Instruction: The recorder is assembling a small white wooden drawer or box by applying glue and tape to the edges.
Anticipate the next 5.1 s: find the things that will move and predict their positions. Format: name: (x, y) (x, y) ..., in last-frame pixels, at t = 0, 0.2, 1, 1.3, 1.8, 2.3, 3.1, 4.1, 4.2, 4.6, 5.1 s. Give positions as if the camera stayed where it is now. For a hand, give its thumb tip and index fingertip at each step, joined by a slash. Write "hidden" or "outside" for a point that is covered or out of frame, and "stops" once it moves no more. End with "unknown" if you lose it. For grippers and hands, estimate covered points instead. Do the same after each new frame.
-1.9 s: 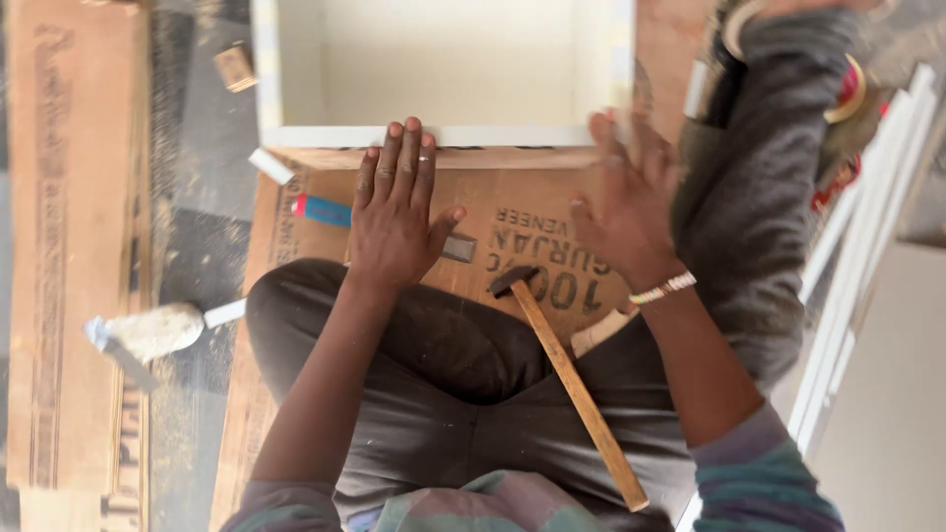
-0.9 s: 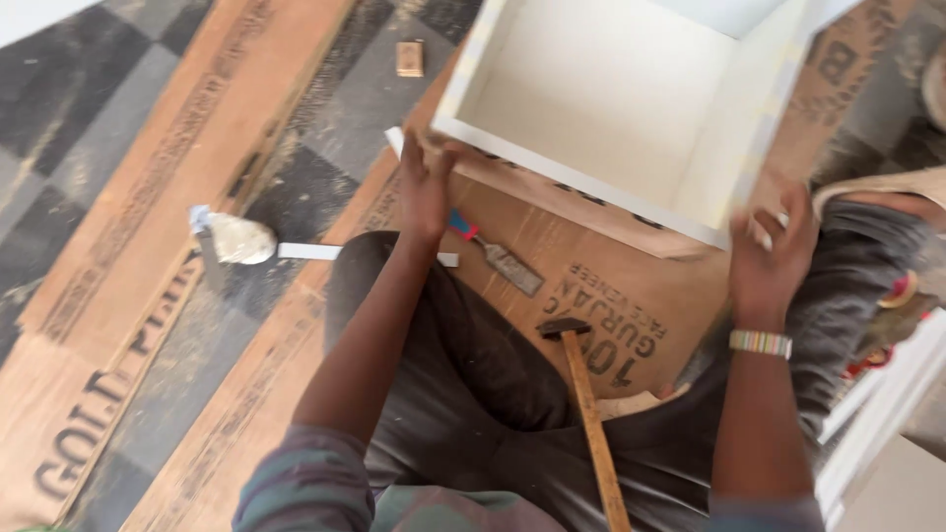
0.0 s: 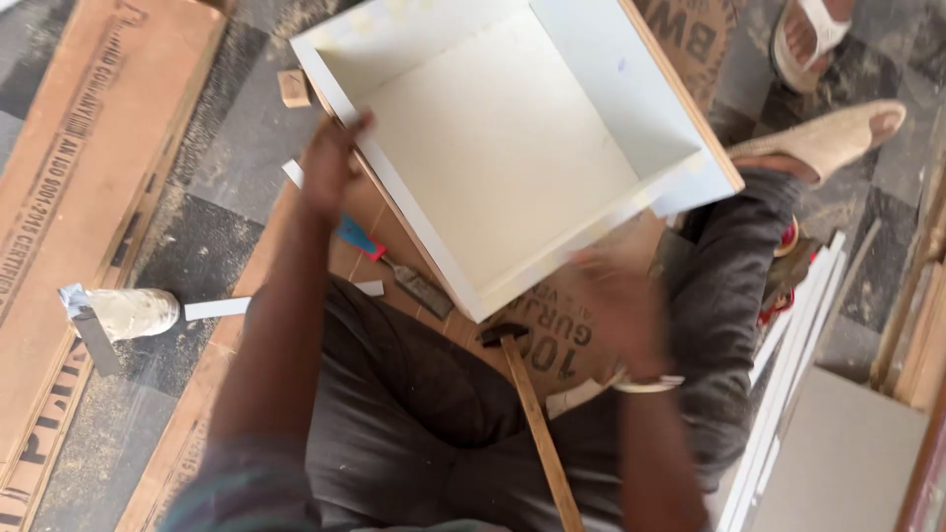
white wooden drawer: (510, 140) (515, 126) (526, 161) (546, 167) (501, 146) (535, 196) (540, 167) stops
roll of masking tape: (785, 236) (785, 236) (785, 236) (785, 236) (785, 236) (874, 273) (340, 336) (359, 238) (357, 234) (343, 221) (352, 215)
left hand: (368, 125)/(364, 120) (402, 177)/(395, 174) (415, 11)/(396, 29) (387, 107)/(353, 58) (534, 323)/(526, 291) (529, 361)/(532, 332) (330, 312)/(326, 302) (298, 145)/(287, 166) (298, 143)/(287, 167) (304, 162)/(295, 176) (320, 179)/(308, 194)
right hand: (589, 263)/(588, 274) (710, 200)/(734, 173) (582, 380)/(597, 380) (836, 382)/(807, 385) (765, 279)/(778, 264) (715, 276)/(716, 259) (399, 357)/(391, 327) (342, 196)/(349, 183) (338, 193)/(348, 195) (333, 193)/(344, 197) (354, 198)/(349, 195)

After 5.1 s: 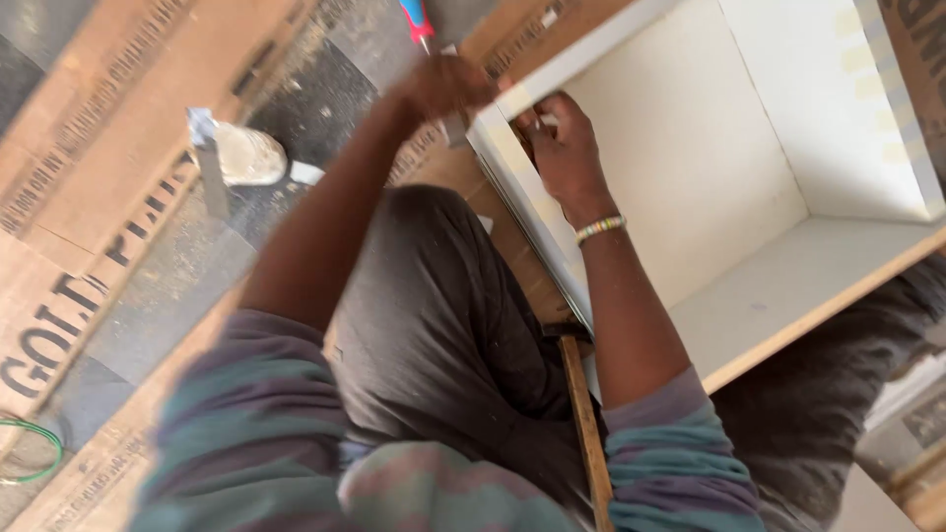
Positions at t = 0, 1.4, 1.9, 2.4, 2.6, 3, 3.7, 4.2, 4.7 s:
white wooden drawer: (717, 170) (675, 190) (700, 170) (700, 170) (700, 170) (700, 170) (674, 193) (699, 195) (699, 195)
roll of masking tape: (528, 140) (743, 223) (566, 160) (540, 132) (537, 135) (533, 154) (734, 178) (573, 207) (549, 173)
left hand: (500, 87)/(472, 97) (527, 96)/(480, 53) (556, 71)/(533, 66) (534, 30)/(514, 35) (541, 62)/(514, 79) (569, 84)/(534, 67) (552, 79)/(540, 24) (473, 133)/(481, 109) (479, 127)/(482, 115)
right hand: (525, 122)/(521, 117) (713, 180)/(760, 128) (592, 117)/(617, 45) (553, 80)/(556, 81) (547, 84)/(554, 95) (555, 90)/(549, 96) (697, 144)/(704, 147) (493, 202)/(533, 158) (493, 177)/(521, 161)

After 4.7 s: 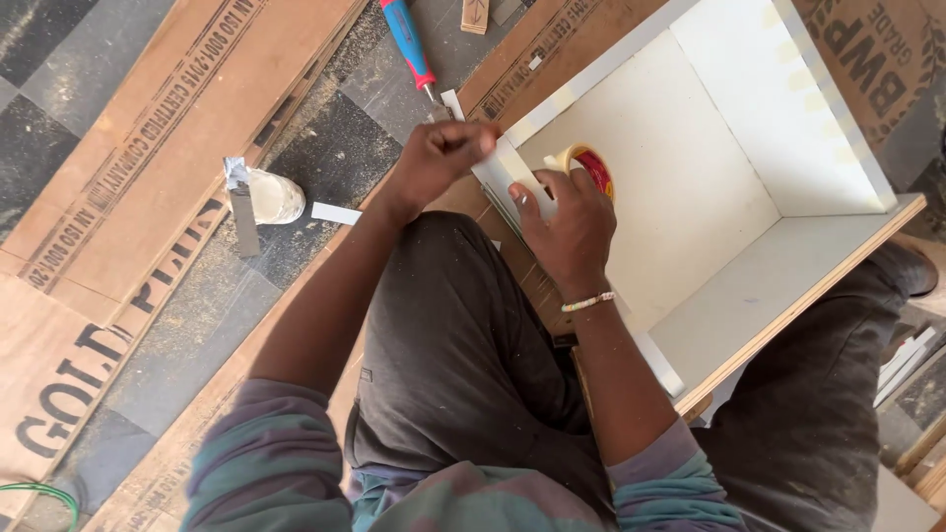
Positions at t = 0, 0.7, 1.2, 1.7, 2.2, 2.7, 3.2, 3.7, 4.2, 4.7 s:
roll of masking tape: (585, 176) (604, 194) (482, 267) (434, 189) (442, 177) (456, 176) (453, 193) (454, 176) (452, 183) (444, 183)
left hand: (496, 145)/(496, 135) (489, 131)/(487, 117) (502, 200)/(488, 194) (550, 135)/(538, 110) (554, 135)/(541, 109) (570, 121)/(566, 54) (549, 140)/(553, 78) (547, 142)/(546, 84) (552, 140)/(538, 93) (491, 166)/(526, 144)
right hand: (514, 189)/(537, 174) (573, 215)/(635, 156) (485, 261)/(522, 214) (480, 160)/(463, 170) (489, 157)/(481, 161) (500, 154)/(489, 159) (489, 152)/(481, 157) (492, 153)/(477, 163) (491, 150)/(476, 162) (480, 161)/(478, 162)

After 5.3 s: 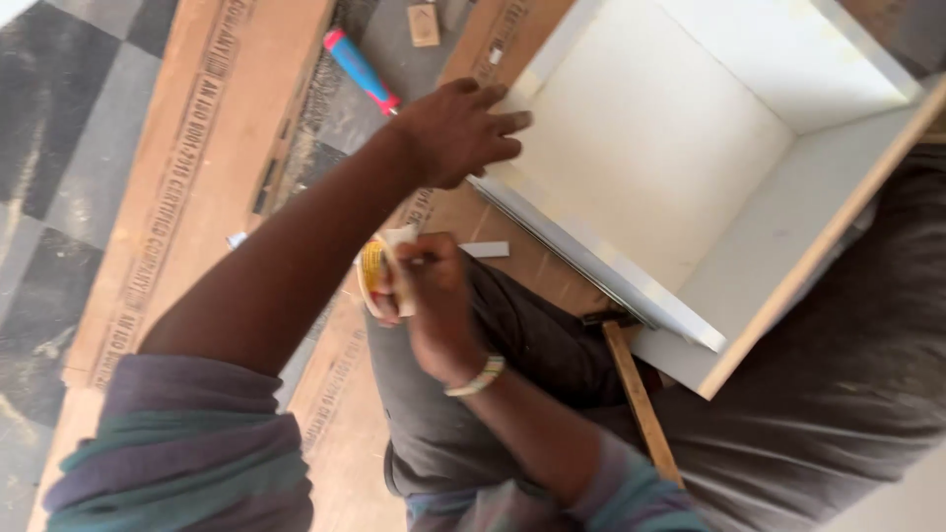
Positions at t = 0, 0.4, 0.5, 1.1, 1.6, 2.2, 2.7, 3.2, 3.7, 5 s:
roll of masking tape: (386, 275) (762, 157) (664, 180) (574, 108) (550, 99) (539, 130) (701, 74) (618, 78) (591, 64) (785, 51)
left hand: (487, 171)/(517, 142) (506, 128)/(476, 67) (530, 168)/(510, 118) outside/(522, 8) (536, 19)/(509, 43) (551, 55)/(524, 46) (544, 76)/(519, 37) (613, 19)/(579, 28) outside unknown
right hand: (409, 249)/(411, 248) (731, 196)/(882, 72) (672, 236)/(763, 104) (583, 56)/(577, 51) (551, 43)/(555, 52) (541, 89)/(532, 74) (686, 82)/(695, 63) (628, 34)/outside (594, 2)/(592, 13) (732, 70)/(727, 65)

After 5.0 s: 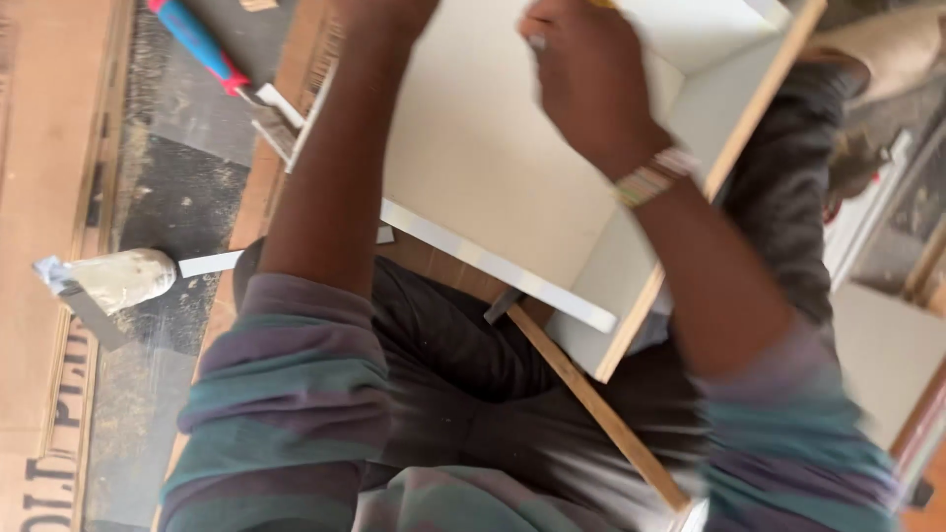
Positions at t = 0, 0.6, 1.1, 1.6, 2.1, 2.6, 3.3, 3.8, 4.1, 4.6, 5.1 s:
roll of masking tape: (599, 6) (717, 411) (702, 504) outside (655, 472) (537, 355) (501, 20) (482, 41) (497, 48) (493, 86) (552, 59)
hammer with wooden handle: (591, 402) (610, 388) (607, 477) outside outside (236, 525) stops
right hand: (551, 35)/(538, 34) (620, 460)/(648, 368) outside/(659, 495) outside (635, 508)/(681, 422) (539, 394)/(559, 254) outside outside outside (493, 34)/(476, 2) (541, 48)/(553, 54)

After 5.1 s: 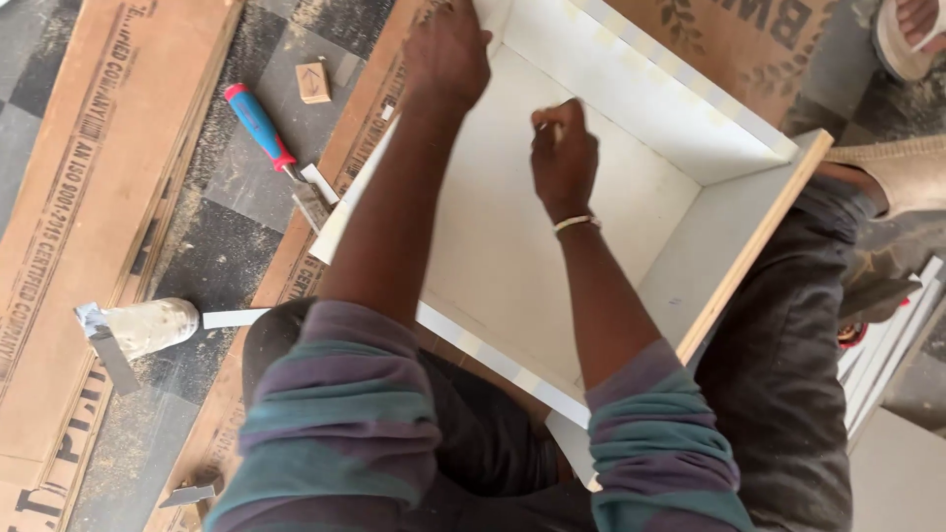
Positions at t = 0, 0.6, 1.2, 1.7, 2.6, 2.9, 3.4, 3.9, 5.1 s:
roll of masking tape: (545, 123) (523, 90) (541, 85) (531, 92) (573, 84) (562, 45) (568, 50) (548, 87) (631, 49)
left hand: (485, 35)/(459, 18) (529, 41)/(508, 39) outside/(479, 9) outside (545, 15)/outside outside/(520, 11) outside outside/(508, 43) (547, 3)/outside
right hand: (538, 114)/(547, 119) (517, 62)/outside (529, 15)/(536, 29) (528, 34)/(530, 42) (565, 82)/(611, 23) outside (573, 21)/(572, 32) (554, 21)/(553, 37) (632, 58)/outside

